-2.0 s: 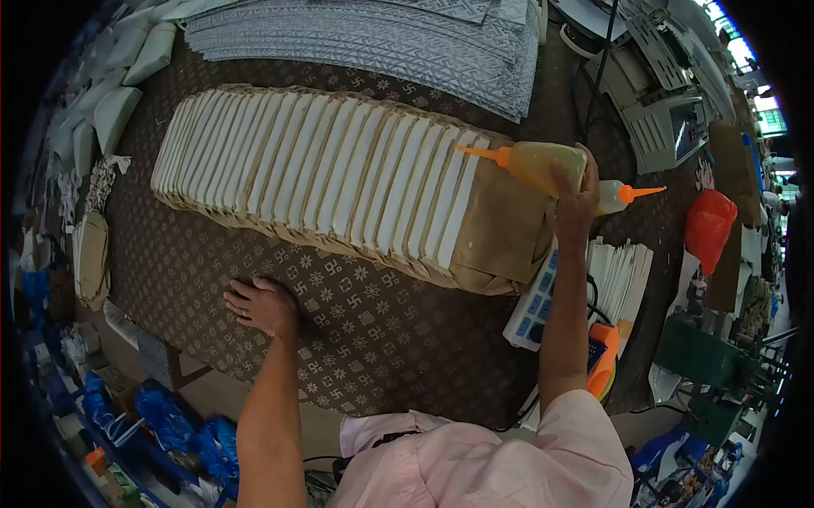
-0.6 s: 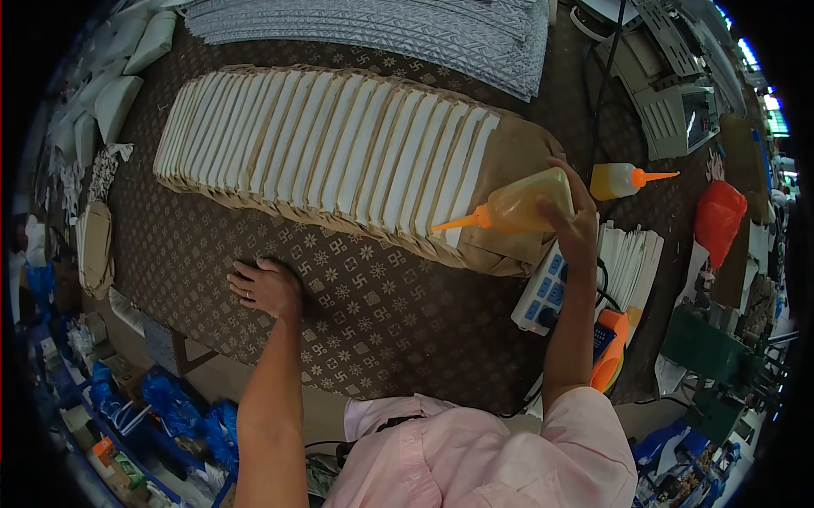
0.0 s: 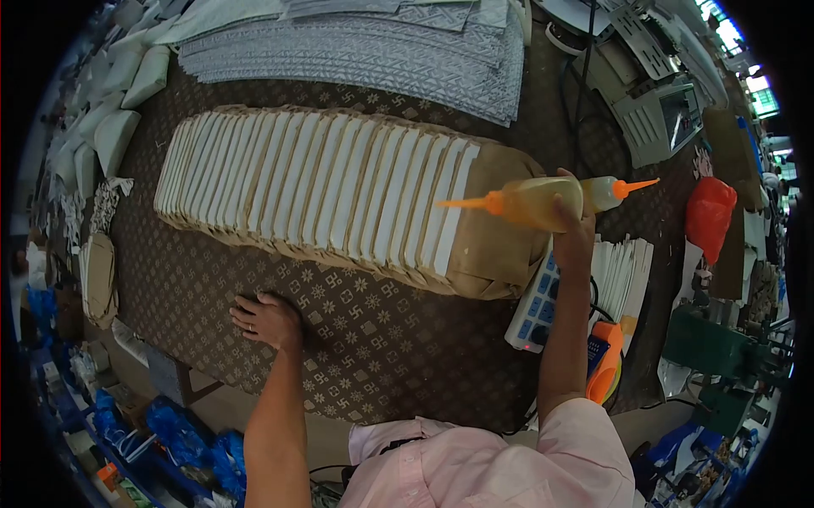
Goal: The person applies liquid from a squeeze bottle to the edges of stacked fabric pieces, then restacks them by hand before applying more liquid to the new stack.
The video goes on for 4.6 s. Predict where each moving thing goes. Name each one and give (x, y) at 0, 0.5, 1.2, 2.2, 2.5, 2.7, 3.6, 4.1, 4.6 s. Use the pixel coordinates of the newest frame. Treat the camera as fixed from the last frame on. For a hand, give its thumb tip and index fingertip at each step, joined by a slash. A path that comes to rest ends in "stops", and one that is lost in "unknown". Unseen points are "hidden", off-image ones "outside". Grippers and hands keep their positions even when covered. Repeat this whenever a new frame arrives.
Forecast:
squeeze bottle with orange nozzle: (534, 203) (559, 169) (546, 168) (528, 211) (521, 227) (521, 228) (522, 245) (543, 234) (534, 275)
right hand: (553, 201)/(554, 174) (578, 165)/(592, 153) (563, 164)/(581, 148) (542, 206)/(553, 175) (534, 222)/(545, 188) (534, 225)/(544, 190) (534, 245)/(540, 204) (568, 241)/(564, 220) (569, 292)/(562, 262)

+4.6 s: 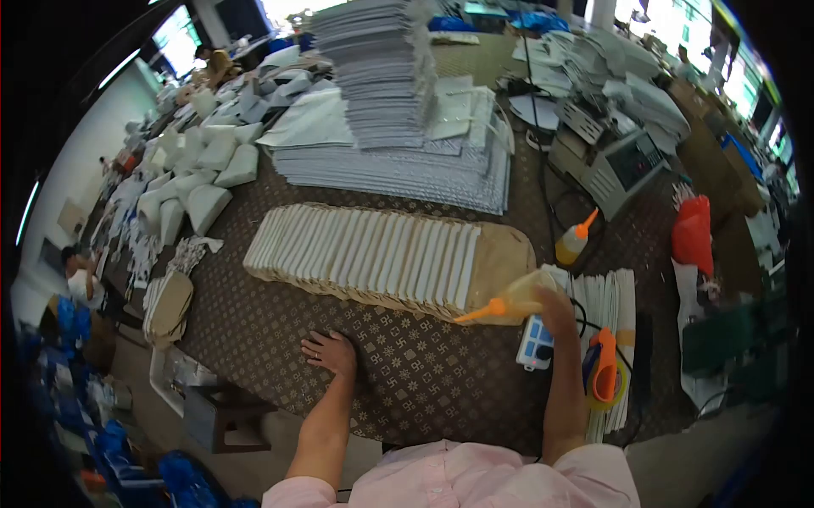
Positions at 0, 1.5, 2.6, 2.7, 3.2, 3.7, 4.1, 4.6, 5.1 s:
squeeze bottle with orange nozzle: (521, 296) (235, 393) (218, 221) stops
bunch of tan fabric pieces with white edges: hidden hidden (160, 300) (161, 300) (162, 298) (155, 295) (148, 303) (151, 299) (196, 309)
left hand: (331, 335)/(312, 333) (212, 400)/(216, 391) (150, 315)/(150, 314) (150, 315)/(150, 314) (149, 317)/(153, 312) (146, 317)/(150, 314) (141, 311)/(147, 305) (134, 324)/(138, 323) (129, 326)/(134, 324)
right hand: (539, 290)/(533, 276) (211, 415)/(208, 397) (165, 338)/(161, 313) (166, 340)/(160, 315) (167, 325)/(165, 316) (151, 327)/(157, 309) (150, 312)/(147, 303) (153, 293)/(152, 288) (200, 273)/(202, 268)

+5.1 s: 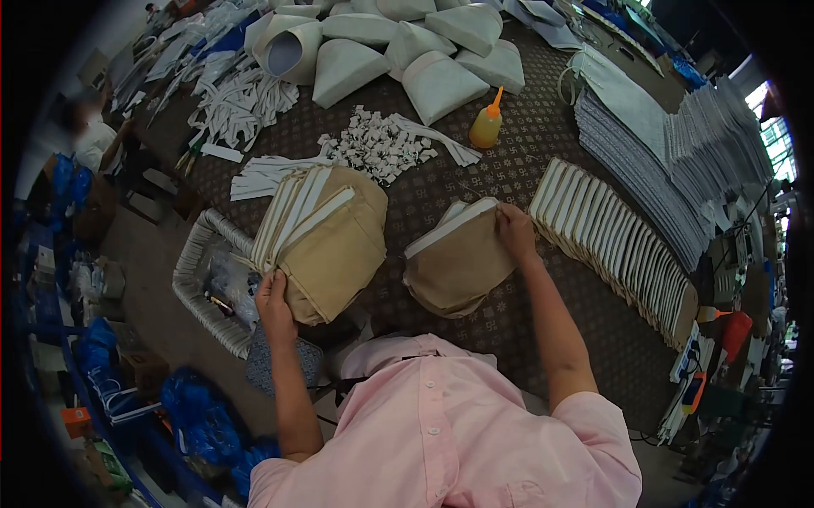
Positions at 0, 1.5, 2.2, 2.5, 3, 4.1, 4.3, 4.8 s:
bunch of tan fabric pieces with white edges: (458, 259) (468, 261) (490, 280) (529, 294) (528, 293) (515, 293) stops
bunch of tan fabric pieces with white edges: hidden hidden hidden hidden (339, 232) (325, 230) (325, 233) (398, 212)
left hand: (275, 269)/(284, 263) (433, 294)/(429, 312) (452, 309)/(449, 317) (495, 326)/(488, 331) (498, 330)/(493, 341) (280, 274)/(284, 277) (295, 262)/(302, 264) (317, 259)/(305, 254)
right hand: (501, 211)/(499, 202) (492, 214)/(489, 207) (509, 235)/(512, 232) (546, 252)/(549, 249) (544, 248)/(547, 246) (319, 297)/(297, 258) (332, 271)/(326, 252) (440, 218)/(437, 215)

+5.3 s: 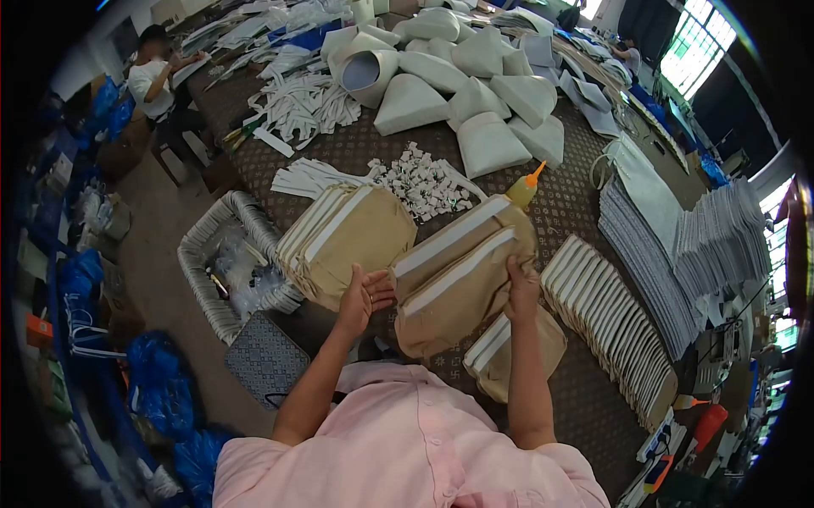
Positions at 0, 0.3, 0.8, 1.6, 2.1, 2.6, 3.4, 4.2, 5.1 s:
bunch of tan fabric pieces with white edges: (460, 277) (444, 295) (456, 290) (453, 289) (457, 289) (545, 364) (529, 361) (525, 362) (534, 353)
left hand: (363, 270)/(380, 272) (403, 312)/(401, 313) (422, 308)/(420, 316) (408, 302)/(399, 309) (423, 303)/(419, 311) (513, 393)/(507, 402) (500, 387)/(497, 396) (387, 322)/(391, 332) (300, 264)/(297, 270)
right hand: (513, 262)/(507, 256) (485, 287)/(496, 279) (504, 288)/(513, 292) (494, 283)/(505, 284) (509, 289)/(514, 286) (584, 355)/(588, 355) (565, 346)/(568, 346) (545, 322)/(564, 307) (361, 262)/(343, 241)

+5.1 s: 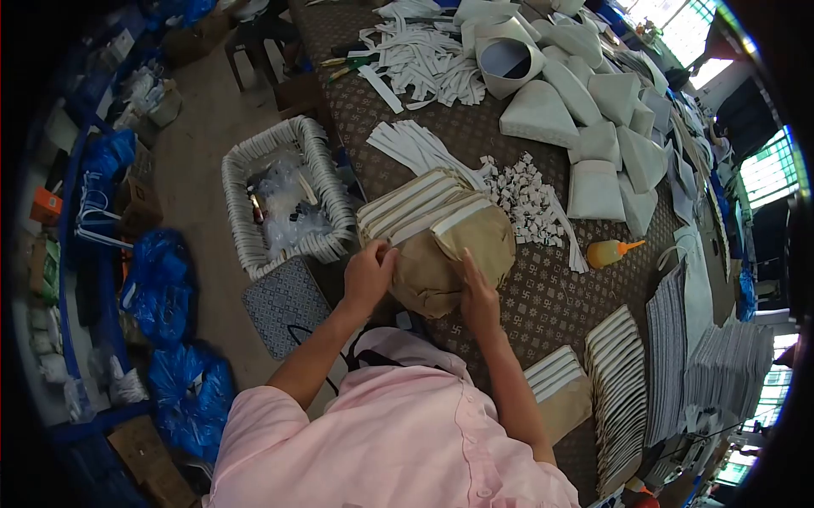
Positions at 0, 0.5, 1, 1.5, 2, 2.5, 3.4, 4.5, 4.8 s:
bunch of tan fabric pieces with white edges: (455, 254) (487, 254) (464, 245) (498, 246) (552, 286) (527, 311) (530, 310) (564, 442) (559, 432)
left hand: (396, 254)/(387, 256) (409, 247)/(393, 235) (416, 247)/(409, 243) (404, 280)/(412, 254) (487, 281)/(488, 274) (493, 304)/(480, 302) (500, 294)/(493, 289) (530, 459)/(522, 460) (525, 448)/(517, 450)
right hand: (470, 282)/(462, 255) (512, 279)/(516, 256) (403, 294)/(422, 258) (502, 257)/(502, 264) (608, 313)/(602, 322) (565, 324)/(567, 324) (566, 329)/(570, 327) (602, 428)/(605, 421) (593, 410)/(595, 404)

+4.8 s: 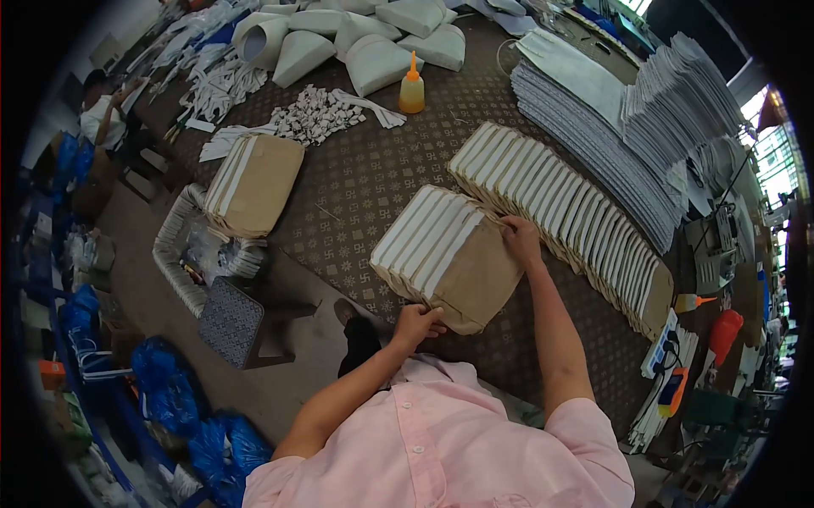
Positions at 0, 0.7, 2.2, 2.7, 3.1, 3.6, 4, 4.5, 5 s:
bunch of tan fabric pieces with white edges: (468, 268) (472, 265) (450, 264) (440, 237) (469, 258) (482, 261) (475, 264) (463, 249) (463, 249)
left hand: (441, 308)/(439, 318) (439, 305)/(441, 312) (323, 262)/(326, 259) (250, 240)/(257, 244) (366, 228)/(371, 219) (443, 214)/(462, 196) (411, 234)/(419, 215) (214, 229)/(214, 231) (216, 222)/(222, 224)
right hand: (505, 225)/(504, 218) (504, 226)/(502, 221) (475, 213)/(478, 203) (353, 188)/(354, 174) (501, 222)/(504, 213) (503, 216)/(504, 214) (500, 214)/(501, 211) (312, 211)/(310, 189) (244, 226)/(235, 207)

